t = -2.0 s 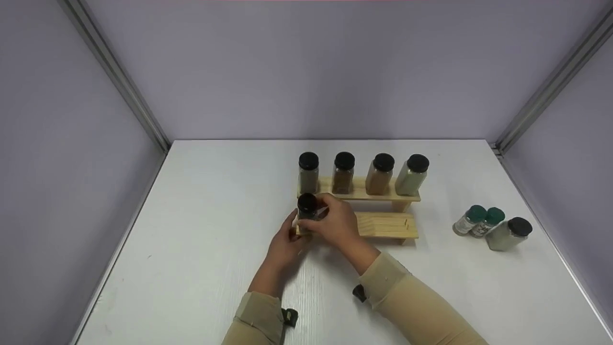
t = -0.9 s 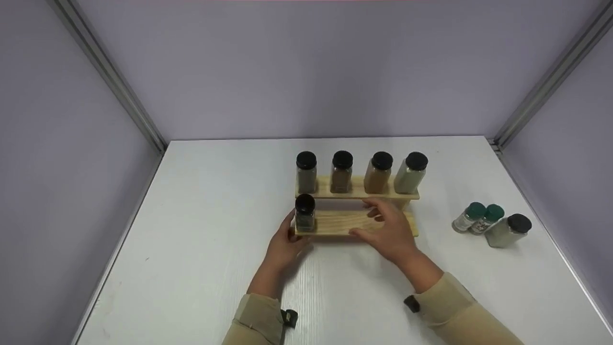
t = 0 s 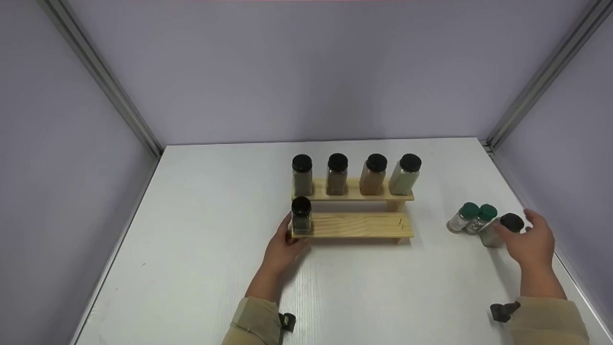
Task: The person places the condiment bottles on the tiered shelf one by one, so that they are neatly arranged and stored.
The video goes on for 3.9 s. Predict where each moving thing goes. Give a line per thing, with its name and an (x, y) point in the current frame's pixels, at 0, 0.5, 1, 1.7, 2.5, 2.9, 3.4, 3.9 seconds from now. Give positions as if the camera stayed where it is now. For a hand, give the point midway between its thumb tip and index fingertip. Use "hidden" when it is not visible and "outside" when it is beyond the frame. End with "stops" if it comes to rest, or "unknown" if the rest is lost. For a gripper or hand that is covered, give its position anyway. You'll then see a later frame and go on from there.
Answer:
black-capped jar of pale seasoning: (501, 230) (493, 239) (490, 242) (486, 244) (444, 228) (404, 219) (365, 215) (340, 214)
right hand: (513, 216) (499, 230) (493, 238) (489, 242) (444, 225) (402, 216) (362, 212) (336, 211)

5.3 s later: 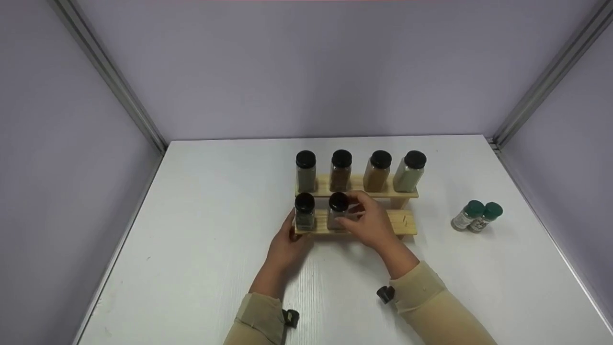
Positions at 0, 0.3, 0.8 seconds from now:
right hand: (338, 208) (353, 211) (444, 209)

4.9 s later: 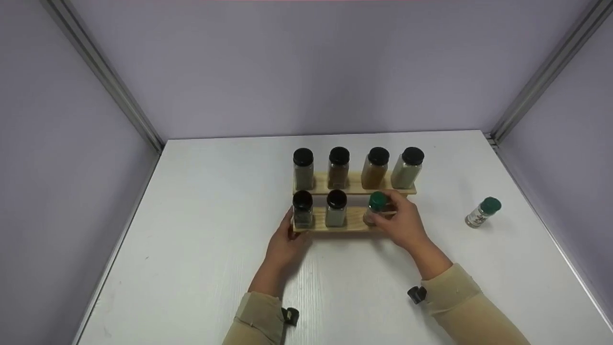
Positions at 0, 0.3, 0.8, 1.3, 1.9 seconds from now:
right hand: (371, 205) (374, 210) (446, 201) (488, 202) (476, 207)

